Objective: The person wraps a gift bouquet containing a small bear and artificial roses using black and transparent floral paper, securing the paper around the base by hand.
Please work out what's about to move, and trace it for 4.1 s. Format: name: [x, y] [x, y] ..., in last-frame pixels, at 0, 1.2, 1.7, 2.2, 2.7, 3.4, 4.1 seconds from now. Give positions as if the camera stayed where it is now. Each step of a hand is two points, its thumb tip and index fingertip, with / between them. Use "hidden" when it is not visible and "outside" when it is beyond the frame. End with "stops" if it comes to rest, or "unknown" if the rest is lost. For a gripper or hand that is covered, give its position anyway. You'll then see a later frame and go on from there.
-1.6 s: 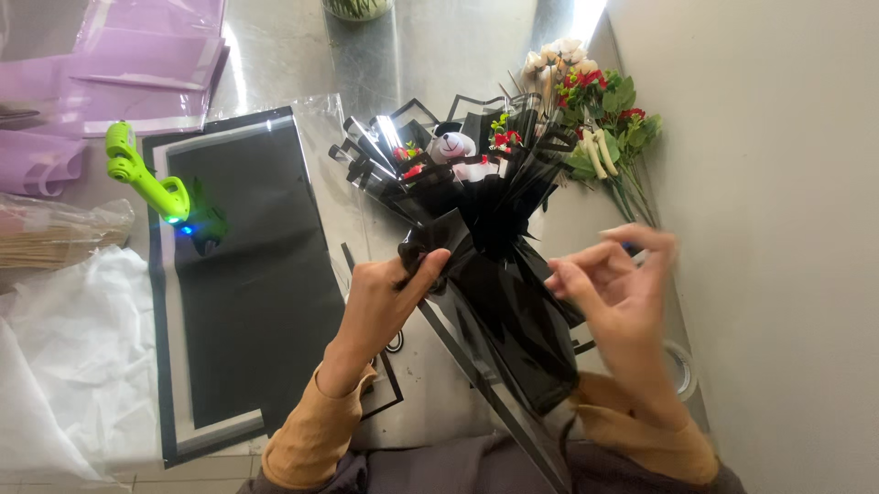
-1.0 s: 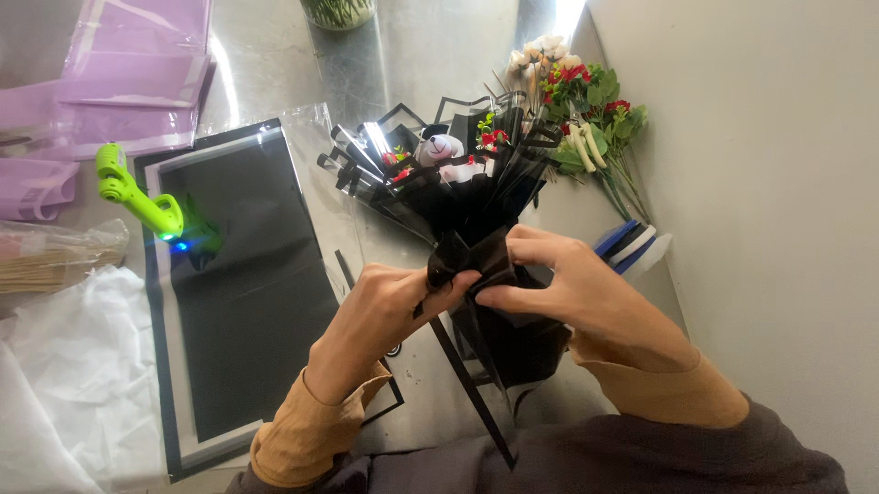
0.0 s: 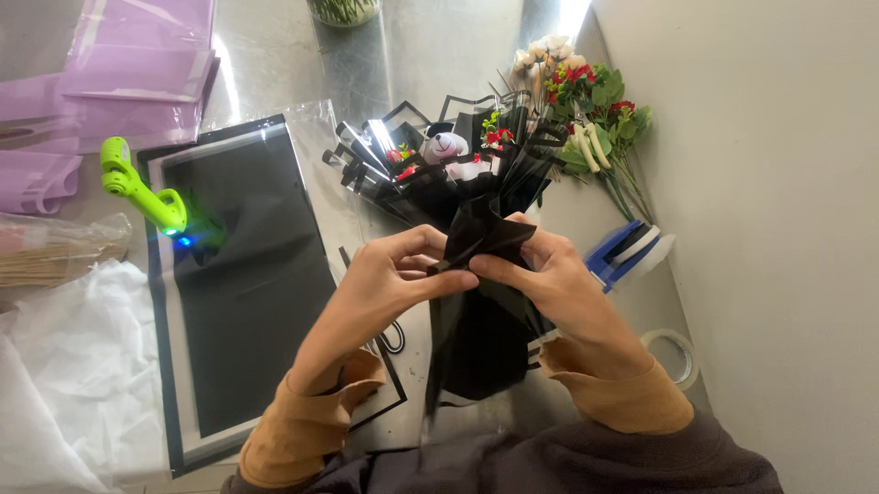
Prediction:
pleated black wrapping paper with clear border: [478, 318] [481, 335] [478, 332] [459, 333] [436, 340] [450, 341] [444, 332]
left hand: [479, 284]/[468, 261] [461, 268]/[452, 271] [471, 271]/[461, 258] [484, 288]/[471, 284] [470, 292]/[456, 290] [468, 278]/[458, 274] [445, 261]/[432, 263]
right hand: [468, 263]/[473, 255] [477, 267]/[476, 257] [472, 278]/[480, 282] [484, 277]/[484, 261] [474, 281]/[463, 255] [474, 265]/[466, 253] [520, 271]/[533, 242]

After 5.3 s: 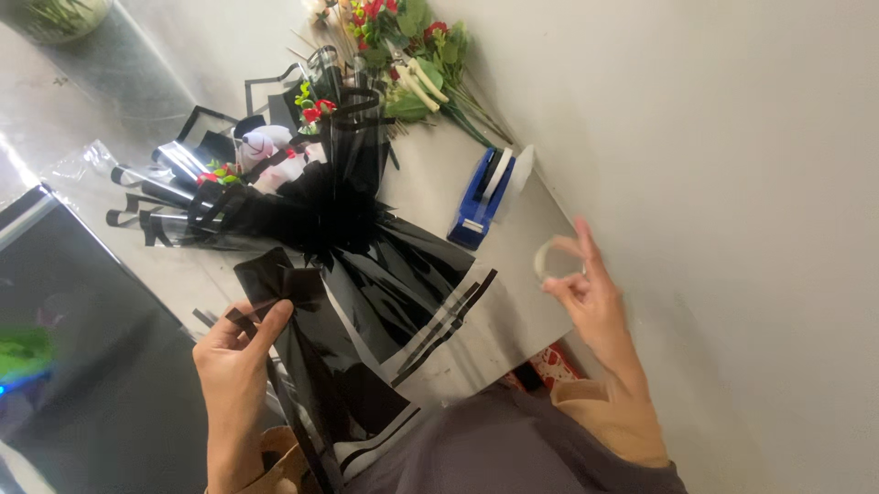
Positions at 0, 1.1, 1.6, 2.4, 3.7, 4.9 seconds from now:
pleated black wrapping paper with clear border: [327, 360] [334, 345] [347, 341] [339, 348] [378, 339] [369, 353]
blue tape dispenser: [482, 198] [482, 198] [481, 196] [476, 182] [463, 191] [463, 191]
left hand: [285, 302]/[284, 301] [303, 294]/[302, 297] [308, 284]/[307, 296] [296, 288]/[298, 299] [352, 276]/[346, 277] [340, 281]/[337, 284]
right hand: [547, 283]/[584, 219] [541, 199]/[535, 200] [477, 225]/[480, 222] [496, 224]/[494, 229] [370, 278]/[362, 264] [347, 281]/[351, 274]

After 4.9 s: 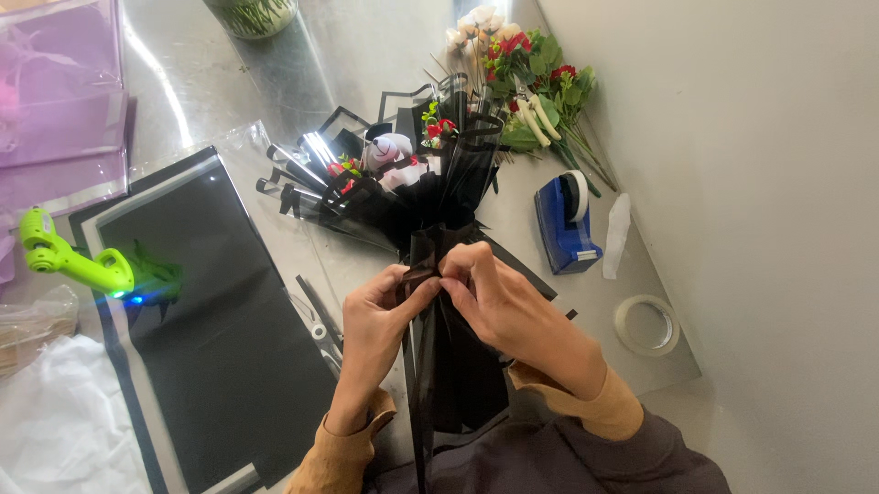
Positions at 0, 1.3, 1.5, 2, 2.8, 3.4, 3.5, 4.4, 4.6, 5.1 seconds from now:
pleated black wrapping paper with clear border: [450, 350] [455, 350] [455, 348] [447, 347] [439, 343] [440, 341] [440, 344] [461, 337] [465, 335] [473, 342]
left hand: [438, 279]/[434, 281] [438, 282]/[434, 282] [440, 284]/[435, 281] [428, 283]/[423, 279] [418, 276]/[416, 279] [413, 284]/[408, 279] [408, 281]/[399, 286] [416, 271]/[407, 270] [404, 267]/[401, 278] [408, 276]/[404, 288]
right hand: [448, 280]/[454, 274] [457, 275]/[458, 289] [455, 273]/[453, 286] [441, 275]/[441, 279] [430, 266]/[468, 244] [398, 281]/[408, 282] [390, 277]/[400, 277] [409, 271]/[425, 269] [404, 270]/[419, 271] [411, 285]/[411, 273]

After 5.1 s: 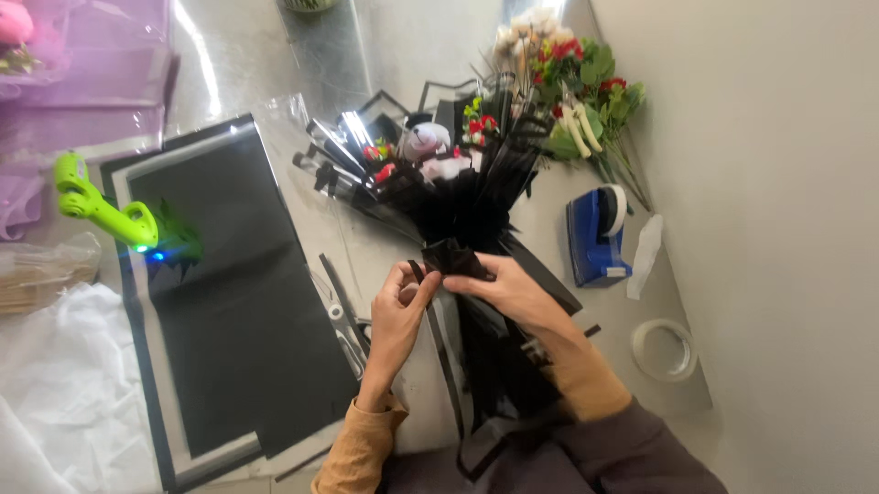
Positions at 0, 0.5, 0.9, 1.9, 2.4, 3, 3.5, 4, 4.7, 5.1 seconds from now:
pleated black wrapping paper with clear border: [494, 350] [495, 371] [493, 365] [470, 316] [469, 312] [469, 314] [473, 318] [473, 316] [479, 311] [480, 312]
left hand: [437, 275]/[430, 285] [460, 320]/[449, 318] [447, 296]/[445, 295] [431, 252]/[426, 250] [432, 245]/[427, 246] [438, 243]/[429, 244] stops
right hand: [440, 284]/[440, 271] [458, 317]/[462, 316] [456, 292]/[456, 286] [455, 245]/[448, 243] [456, 238]/[462, 235] [455, 240]/[464, 236] [615, 261]/[619, 262] [624, 259]/[625, 265] [562, 268]/[555, 255] [465, 242]/[460, 228]

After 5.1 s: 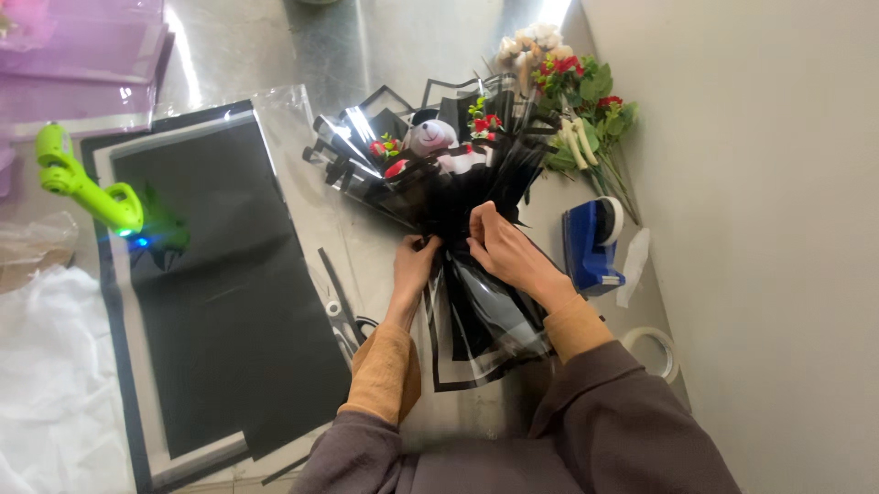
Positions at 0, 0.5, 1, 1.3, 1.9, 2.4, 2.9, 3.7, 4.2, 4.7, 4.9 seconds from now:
left hand: [439, 234]/[423, 237] [443, 228]/[421, 233] [441, 230]/[419, 236] [442, 229]/[420, 235] [444, 229]/[420, 237] [444, 230]/[419, 237] [449, 232]/[430, 241] [449, 232]/[437, 240] [446, 235]/[440, 245] [449, 236]/[445, 243] [445, 236]/[446, 239]
right hand: [473, 239]/[470, 224] [467, 231]/[473, 229] [453, 252]/[469, 242] [461, 242]/[474, 234] [459, 237]/[468, 232] [460, 234]/[465, 226] [458, 232]/[466, 214] [478, 222]/[477, 202] [488, 224]/[479, 188] [488, 218]/[486, 190] [486, 217]/[481, 186]

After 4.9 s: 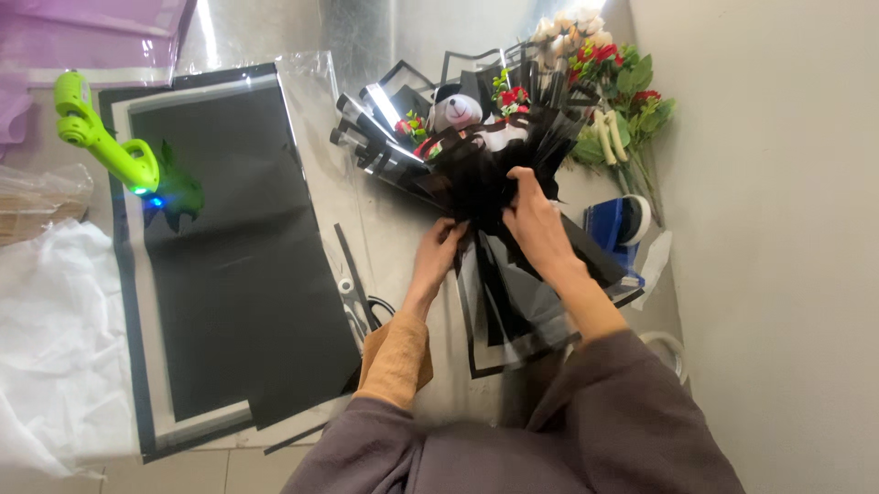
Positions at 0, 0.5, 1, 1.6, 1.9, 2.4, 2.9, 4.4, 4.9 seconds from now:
black-wrapped bouquet with teddy bear and roses: [488, 178] [488, 178] [497, 173] [501, 179] [517, 178] [508, 191] [449, 164] [398, 179] [388, 183]
pleated black wrapping paper with clear border: [511, 295] [517, 289] [509, 285] [483, 298] [497, 317] [501, 347] [450, 338] [449, 355] [433, 358]
left hand: [466, 223]/[465, 226] [463, 224]/[458, 217] [462, 215]/[454, 218] [454, 228]/[452, 213] [461, 224]/[457, 210] [457, 248]/[477, 237] [418, 226]/[427, 215] [397, 269]/[403, 244] [368, 312]/[379, 290]
right hand: [511, 207]/[510, 174] [570, 202]/[568, 200] [536, 199]/[538, 197] [538, 216]/[528, 219] [564, 230]/[550, 219] [578, 237]/[572, 220] [582, 239]/[597, 221] [486, 268]/[490, 265] [519, 340]/[531, 315]

